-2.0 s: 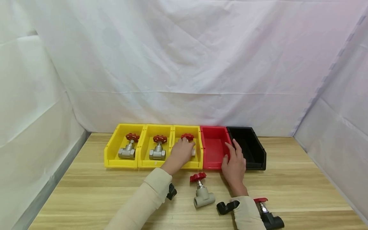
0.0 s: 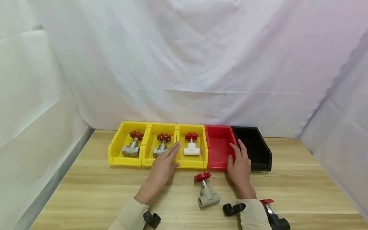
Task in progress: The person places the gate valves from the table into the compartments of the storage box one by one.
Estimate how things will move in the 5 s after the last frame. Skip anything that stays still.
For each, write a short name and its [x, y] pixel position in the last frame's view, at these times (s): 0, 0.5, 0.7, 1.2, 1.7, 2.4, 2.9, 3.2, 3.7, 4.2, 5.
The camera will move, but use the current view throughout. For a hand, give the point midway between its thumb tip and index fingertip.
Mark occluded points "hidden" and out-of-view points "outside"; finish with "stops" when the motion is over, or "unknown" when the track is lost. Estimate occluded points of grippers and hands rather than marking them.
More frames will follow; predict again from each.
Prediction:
grey plastic gate valve with red handwheel: [206, 191] [206, 191] [206, 191] [206, 191] [206, 191] [206, 191] [206, 191] [206, 191] [207, 191] [213, 185] [218, 166]
right hand: [231, 151] [230, 153] [229, 156] [222, 171] [206, 193] [200, 201] [200, 205] [200, 205] [201, 205] [207, 198] [212, 178]

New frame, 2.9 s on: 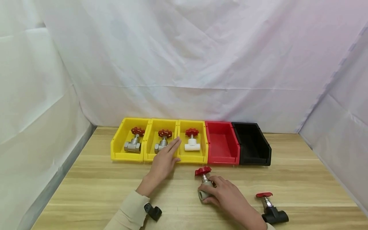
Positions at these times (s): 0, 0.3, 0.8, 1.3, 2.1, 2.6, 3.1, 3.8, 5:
grey plastic gate valve with red handwheel: [206, 185] [207, 185] [207, 185] [213, 179] [218, 160] [220, 151] [223, 148] [223, 145] [219, 147]
right hand: [201, 198] [201, 199] [201, 199] [208, 192] [213, 172] [215, 163] [218, 157] [219, 154] [216, 155]

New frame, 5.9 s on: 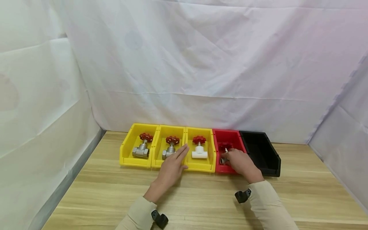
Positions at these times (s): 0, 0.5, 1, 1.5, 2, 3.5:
right hand: [223, 162] [222, 163] [224, 162] [226, 164] [234, 178] [263, 208]

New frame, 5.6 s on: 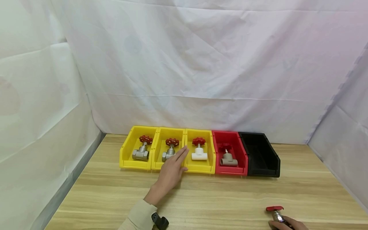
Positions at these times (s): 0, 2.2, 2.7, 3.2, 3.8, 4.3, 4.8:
black plastic gate valve with red handwheel: [280, 221] hidden [282, 194] [281, 183] [276, 175] [271, 168] [267, 163]

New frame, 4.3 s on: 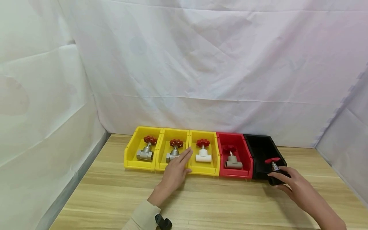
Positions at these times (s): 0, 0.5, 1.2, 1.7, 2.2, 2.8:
black plastic gate valve with red handwheel: [277, 172] [273, 166] [268, 158] [264, 157] [261, 158] [260, 160]
right hand: [273, 183] [270, 177] [264, 167] [260, 165] stops

